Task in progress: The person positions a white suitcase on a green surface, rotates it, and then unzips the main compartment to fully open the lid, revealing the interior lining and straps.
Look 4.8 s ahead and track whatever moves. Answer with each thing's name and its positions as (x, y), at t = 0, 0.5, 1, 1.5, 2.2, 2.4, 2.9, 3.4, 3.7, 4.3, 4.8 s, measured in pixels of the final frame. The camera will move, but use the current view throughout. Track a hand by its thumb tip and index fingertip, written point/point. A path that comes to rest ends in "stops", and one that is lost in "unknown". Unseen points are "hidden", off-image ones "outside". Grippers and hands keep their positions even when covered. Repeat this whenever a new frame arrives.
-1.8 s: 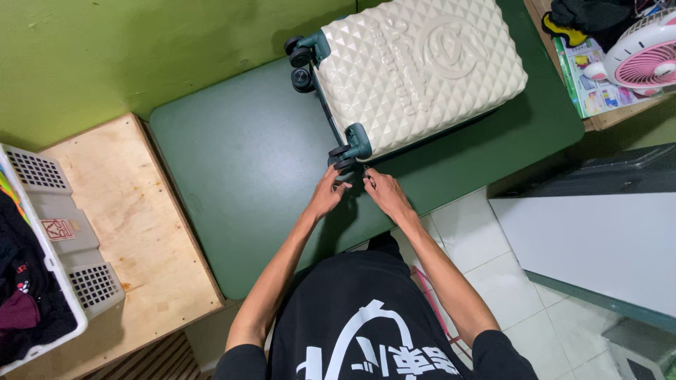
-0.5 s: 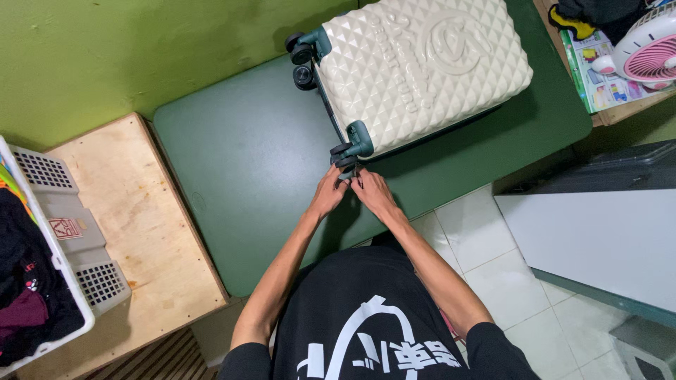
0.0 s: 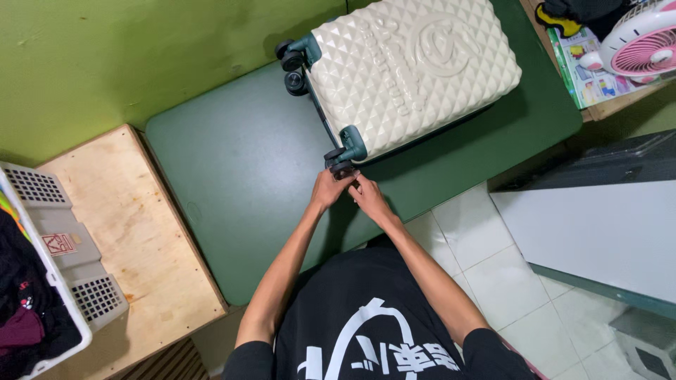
white quilted hard-shell suitcase: (408, 77) (412, 79) (415, 77) (419, 78) (417, 74) (416, 74) (418, 76) (415, 77) (415, 77) (420, 75) (426, 71)
left hand: (353, 176)/(349, 173) (346, 174)/(345, 166) (346, 172)/(343, 165) (354, 179)/(351, 171) (360, 179)/(356, 173) (360, 181)/(358, 176) (362, 176)/(367, 167) (359, 174)/(364, 167) (359, 173)/(363, 166) (370, 177)/(373, 170) (386, 176)/(388, 169)
right hand: (351, 188)/(352, 181) (374, 169)/(372, 171) (378, 163)/(376, 166) (392, 164)/(390, 167) (402, 162)/(402, 167) (403, 163)/(404, 167) (414, 165)/(415, 167) (417, 165)/(419, 167) (418, 166)/(422, 166) (428, 165)/(431, 160) (442, 159)/(446, 154)

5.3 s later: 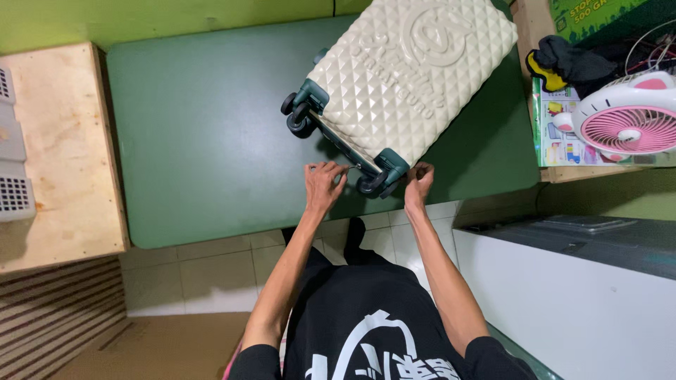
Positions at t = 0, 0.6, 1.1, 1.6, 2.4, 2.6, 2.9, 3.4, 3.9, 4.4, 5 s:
left hand: (344, 176)/(347, 169) (348, 172)/(350, 163) (349, 170)/(351, 161) (350, 170)/(352, 161) (353, 169)/(354, 160) (352, 170)/(353, 160) (351, 170)/(351, 160) (350, 167)/(349, 161) (347, 164)/(344, 162) (335, 168)/(335, 162) (331, 165)/(324, 160)
right hand: (411, 167)/(416, 164) (418, 162)/(424, 160) (424, 161)/(430, 160) (431, 159)/(436, 158) (444, 154)/(448, 153) (444, 153)/(449, 153) (447, 153)/(451, 152) (455, 154)/(474, 140) (414, 171)/(452, 134) (418, 173)/(452, 130) (421, 170)/(456, 125)

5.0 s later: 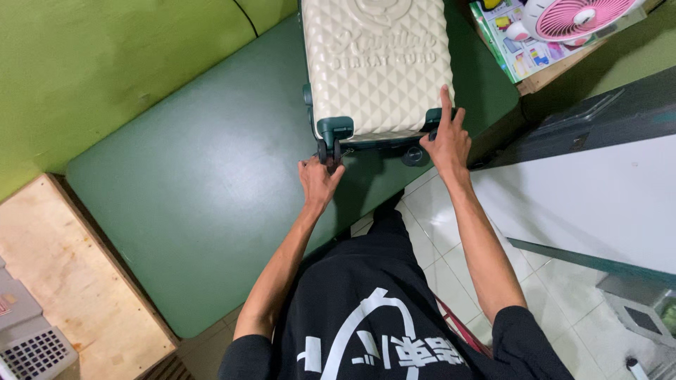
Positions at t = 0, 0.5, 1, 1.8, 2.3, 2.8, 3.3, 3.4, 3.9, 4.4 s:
left hand: (342, 168)/(334, 167) (338, 168)/(330, 168) (336, 169)/(328, 171) (333, 170)/(327, 171) (334, 169)/(328, 170) (335, 169)/(328, 169) (330, 165)/(325, 166) (329, 164)/(324, 165) (328, 157)/(322, 157) (326, 148)/(320, 149)
right hand: (428, 140)/(447, 85) (429, 138)/(447, 86) (432, 136)/(449, 84) (439, 130)/(451, 78) (442, 129)/(452, 75) (447, 128)/(455, 74) (450, 127)/(462, 72) (451, 127)/(463, 72) (451, 124)/(463, 66) (453, 121)/(465, 65)

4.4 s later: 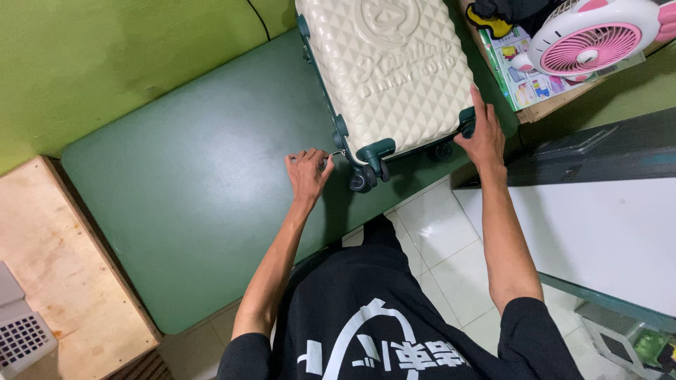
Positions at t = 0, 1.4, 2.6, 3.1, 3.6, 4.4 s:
white quilted hard-shell suitcase: (388, 66) (391, 61) (393, 61) (397, 64) (398, 65) (407, 51)
left hand: (331, 158)/(325, 158) (325, 134)/(319, 133) (366, 107)/(331, 97) (363, 109)/(335, 101) (368, 112)/(343, 103) (356, 125)/(349, 124)
right hand: (458, 139)/(475, 85) (461, 136)/(477, 86) (489, 91)/(487, 84) (464, 70)/(457, 74) (466, 52)/(448, 63) (493, 14)/(470, 23)

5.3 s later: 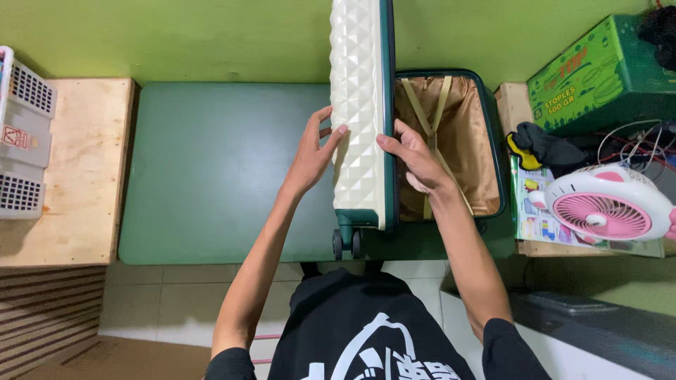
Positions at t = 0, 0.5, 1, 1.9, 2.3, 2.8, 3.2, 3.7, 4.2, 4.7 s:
white quilted hard-shell suitcase: (401, 137) (376, 138) (367, 142) (373, 151) (376, 152) (381, 150) (384, 151) (389, 143) (409, 137) (416, 135)
left hand: (345, 127)/(332, 105) (339, 123)/(302, 93) (310, 128)/(269, 104) (265, 138)/(260, 128) (259, 147)/(257, 140) (262, 155)/(259, 150) (268, 155)/(263, 152) (269, 154)/(266, 153) (288, 144)/(286, 142) (300, 139)/(297, 138)
right hand: (381, 137)/(371, 127) (344, 144)/(343, 131) (332, 154)/(326, 145) (410, 173)/(409, 172) (429, 178)/(430, 176) (456, 176)/(462, 169) (446, 152)/(444, 151) (465, 126)/(453, 129) (484, 118)/(473, 122) (520, 135)/(543, 120)

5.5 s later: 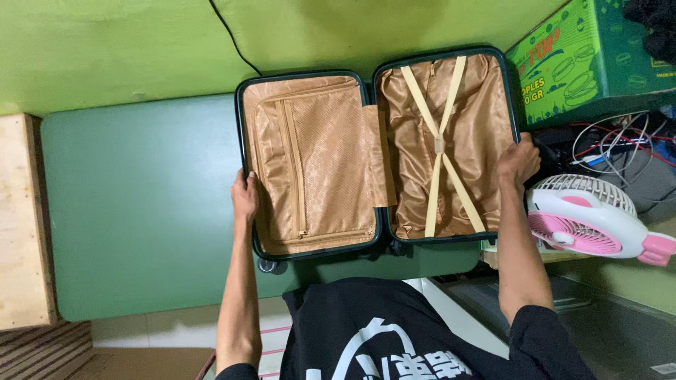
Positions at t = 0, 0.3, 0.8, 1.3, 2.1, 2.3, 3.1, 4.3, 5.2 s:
white quilted hard-shell suitcase: (380, 156) (378, 156) (384, 154) (382, 153) (375, 153) (373, 155) (369, 163) (364, 153) (366, 148)
left hand: (249, 172)/(245, 166) (250, 171)/(248, 167) (257, 170)/(252, 164) (252, 172)/(249, 166) (251, 182)/(245, 169) (248, 184)/(243, 169) (268, 211)/(243, 179) (264, 199)/(253, 170) (263, 201)/(254, 170)
right hand: (512, 142)/(517, 137) (511, 141)/(518, 135) (518, 139)/(525, 135) (460, 138)/(475, 117) (365, 168)/(361, 152) (359, 176)/(356, 160) (352, 206)/(356, 185) (357, 227)/(360, 217) (365, 222)/(368, 210)

